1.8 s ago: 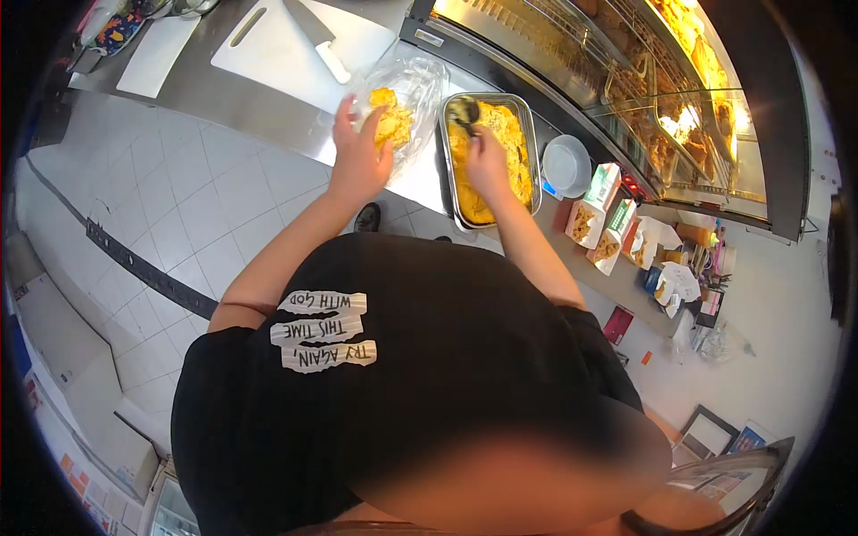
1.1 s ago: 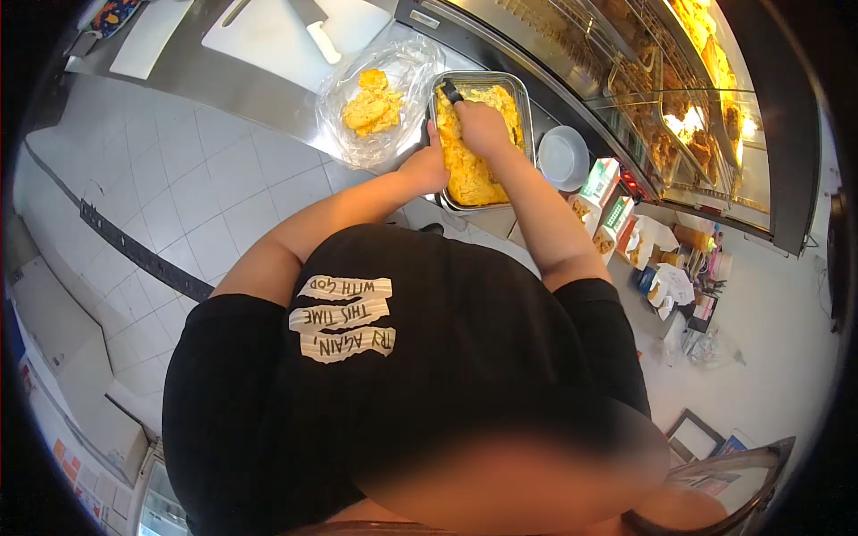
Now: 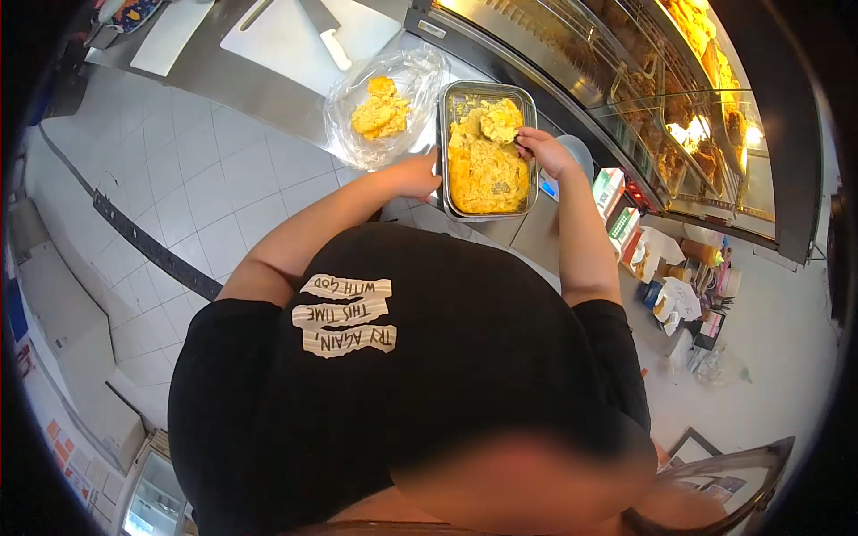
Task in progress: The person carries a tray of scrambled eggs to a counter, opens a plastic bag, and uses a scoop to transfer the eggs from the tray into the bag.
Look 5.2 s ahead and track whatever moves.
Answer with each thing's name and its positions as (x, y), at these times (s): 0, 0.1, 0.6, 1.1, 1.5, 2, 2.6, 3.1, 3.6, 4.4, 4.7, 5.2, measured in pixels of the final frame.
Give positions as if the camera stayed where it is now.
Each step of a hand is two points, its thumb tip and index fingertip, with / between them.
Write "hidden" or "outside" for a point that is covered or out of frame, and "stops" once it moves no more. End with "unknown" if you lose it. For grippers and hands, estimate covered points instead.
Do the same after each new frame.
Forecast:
black plastic scoop: (504, 125) (507, 120) (393, 83) (499, 103) (520, 122) (507, 205) (488, 202) (507, 182) (381, 101) (519, 132) (494, 130) (495, 187)
metal tray of scrambled eggs: (488, 150) (487, 148) (487, 148) (487, 148) (492, 151) (502, 161) (495, 158) (489, 152) stops
left hand: (437, 177)/(432, 148) (420, 178)/(427, 156) (355, 136)/(352, 110) (423, 173)/(419, 175) (451, 188)/(445, 205) (454, 186)/(448, 199) (453, 192)/(440, 210) (417, 183)/(415, 198) (346, 135)/(344, 111) (429, 192)/(424, 198) (449, 201)/(447, 217) (449, 194)/(450, 211)
right hand: (519, 140)/(510, 136) (524, 133)/(515, 129) (415, 111)/(407, 96) (503, 128)/(503, 121) (526, 145)/(529, 143) (522, 220)/(518, 219) (494, 201)/(493, 213) (516, 197)/(511, 204) (414, 129)/(411, 115) (521, 154)/(519, 150) (509, 154)/(510, 151) (501, 190)/(498, 191)

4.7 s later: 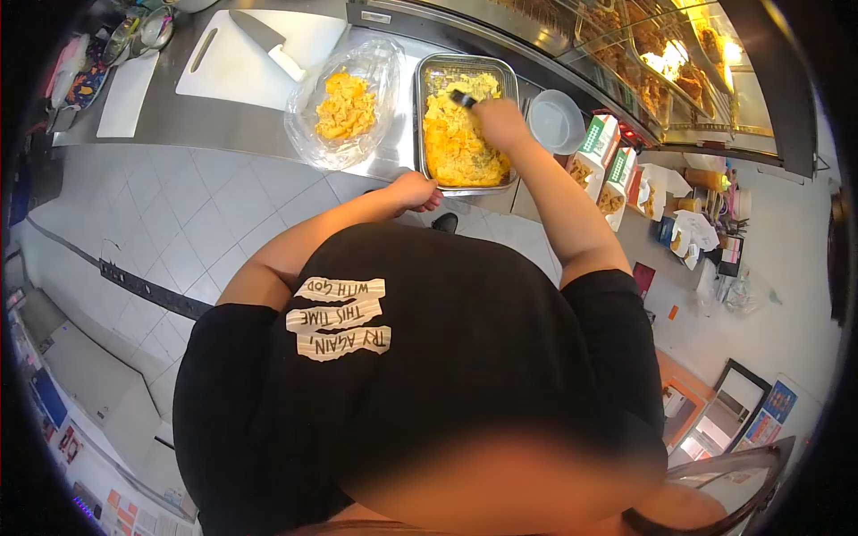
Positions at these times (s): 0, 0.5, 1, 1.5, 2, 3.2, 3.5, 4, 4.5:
black plastic scoop: (464, 100) (480, 157) (474, 119) (370, 64) (340, 98) (469, 159) (461, 156) (482, 125) (346, 95)
metal tray of scrambled eggs: (466, 123) (468, 122) (459, 117) (451, 113) (451, 113) (459, 114) (454, 112) stops
left hand: (437, 182)/(438, 198) (434, 175)/(439, 192) (417, 169)/(424, 185) (298, 132)/(292, 116) (310, 142)/(301, 113) (420, 166)/(430, 183) (422, 164)/(430, 187) (383, 157)/(394, 163) (309, 139)/(305, 112)
right hand: (486, 121)/(486, 118) (486, 159)/(484, 161) (493, 127)/(486, 129) (398, 90)/(389, 79) (369, 119)/(360, 107) (479, 172)/(477, 175) (468, 157)/(464, 161) (494, 140)/(492, 144) (374, 120)/(369, 108)

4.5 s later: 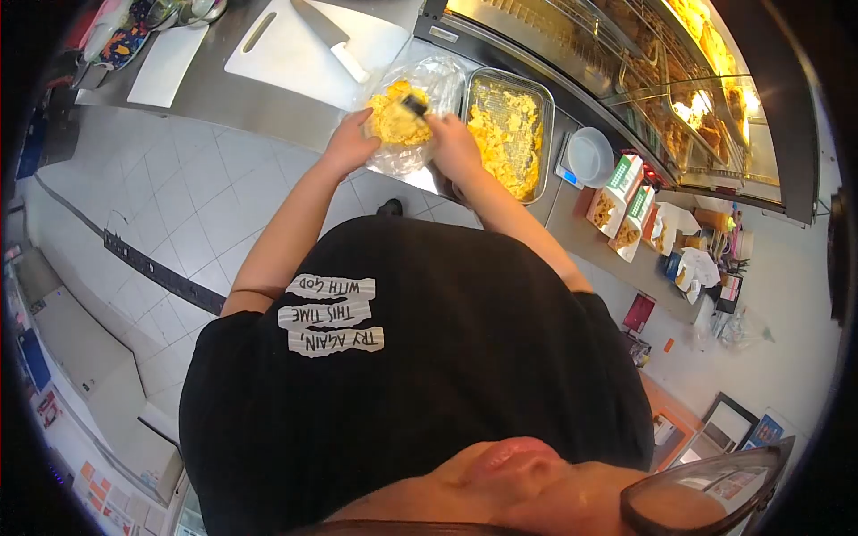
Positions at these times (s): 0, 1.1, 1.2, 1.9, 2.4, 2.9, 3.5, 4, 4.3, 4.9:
black plastic scoop: (416, 106) (523, 118) (524, 122) (492, 169) (497, 184) (510, 181) (517, 176) (489, 100) (399, 100) (516, 110)
left hand: (373, 141)/(370, 115) (451, 196)/(446, 201) (457, 201)/(453, 210) (471, 186)/(466, 198) (474, 187)/(472, 200) (467, 189)/(465, 202) (364, 125)/(364, 109) (368, 143)/(365, 105) (369, 143)/(361, 102) (435, 182)/(439, 177)
right hand: (441, 134)/(435, 122) (522, 138)/(515, 134) (528, 140)/(525, 135) (497, 192)/(499, 192) (498, 183)/(498, 187) (515, 178)/(513, 181) (524, 176)/(522, 178) (501, 129)/(497, 126) (428, 137)/(418, 114) (517, 126)/(511, 122)

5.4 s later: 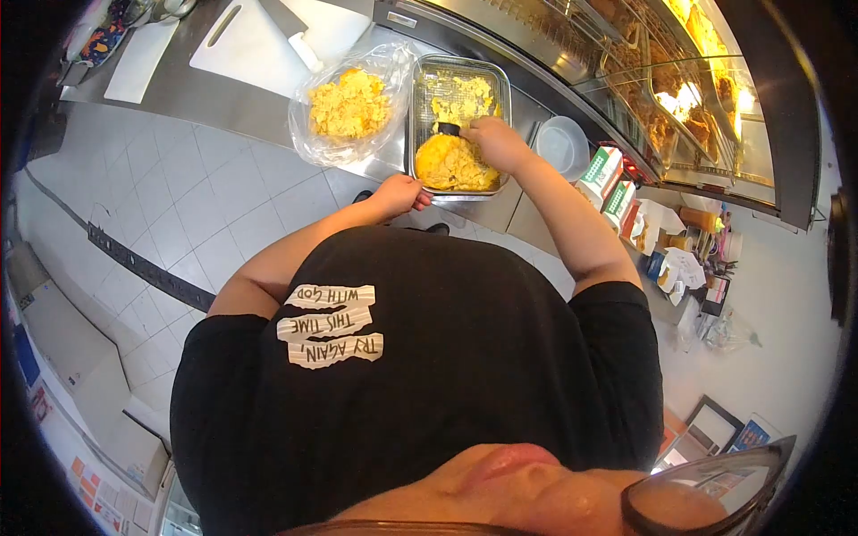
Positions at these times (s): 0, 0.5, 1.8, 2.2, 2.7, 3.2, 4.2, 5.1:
black plastic scoop: (450, 129) (464, 162) (467, 113) (461, 139) (459, 138) (464, 143) (506, 134) (343, 94)
left hand: (423, 180)/(427, 198) (438, 181)/(439, 198) (417, 179)/(414, 193) (409, 170)/(401, 157) (423, 178)/(424, 139) (425, 180)/(425, 138) (321, 139)/(313, 107) (321, 131)/(288, 86)
right hand: (477, 143)/(466, 136) (479, 172)/(468, 166) (490, 132)/(480, 121) (475, 159)/(468, 148) (463, 155)/(454, 149) (470, 151)/(465, 152) (517, 147)/(508, 145) (361, 114)/(365, 112)

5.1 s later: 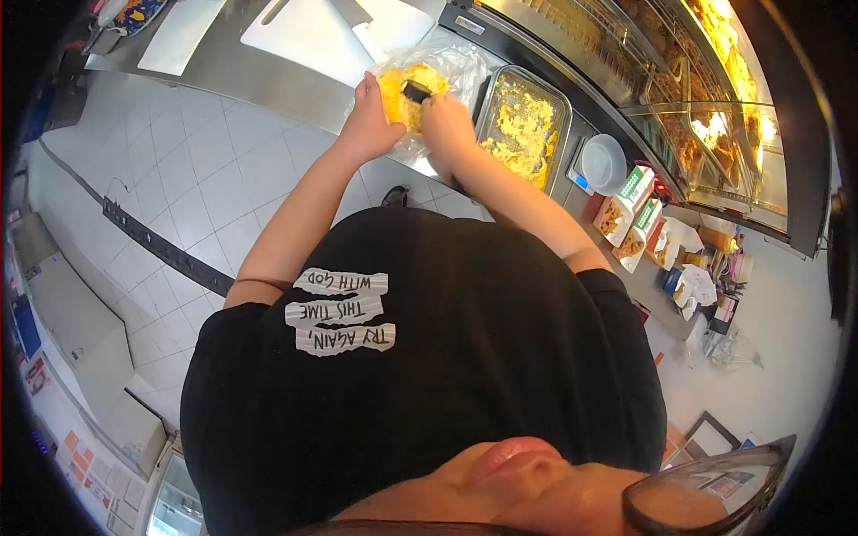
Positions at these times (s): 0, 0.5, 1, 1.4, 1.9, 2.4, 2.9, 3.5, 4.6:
black plastic scoop: (417, 91) (430, 86) (469, 90) (556, 114) (524, 164) (534, 179) (505, 175) (530, 163) (479, 100)
metal tray of scrambled eggs: (523, 133) (523, 133) (523, 133) (523, 133) (525, 138) (533, 143) (537, 144) (530, 138) (530, 138)
left hand: (398, 125)/(365, 75) (384, 126)/(356, 79) (384, 126)/(357, 80) (382, 130)/(369, 89) (481, 176)/(480, 195) (479, 170)/(472, 188) (491, 178)/(482, 192) (456, 157)/(463, 159) (373, 103)/(358, 72)
right hand: (434, 113)/(436, 112) (459, 118)/(446, 97) (484, 118)/(480, 108) (559, 136)/(559, 125) (548, 179)/(539, 167) (541, 204)/(540, 200) (510, 196)/(502, 189) (539, 183)/(532, 175) (500, 134)/(489, 123)

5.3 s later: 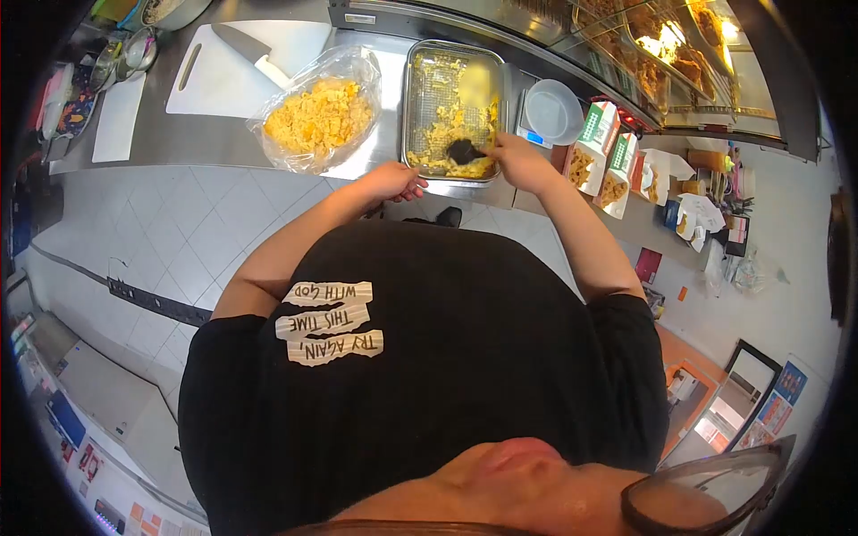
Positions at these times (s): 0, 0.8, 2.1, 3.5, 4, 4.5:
black plastic scoop: (465, 151) (476, 76) (436, 153) (333, 98) (327, 125) (460, 128)
left hand: (419, 169)/(425, 187) (417, 171)/(425, 186) (419, 168)/(417, 188) (282, 163)/(281, 152) (294, 154)/(290, 141) (333, 72)/(330, 61)
right hand: (499, 160)/(479, 146) (502, 98)/(495, 90) (455, 163)/(443, 165) (361, 130)/(352, 116) (368, 148)/(351, 129) (470, 151)/(467, 148)

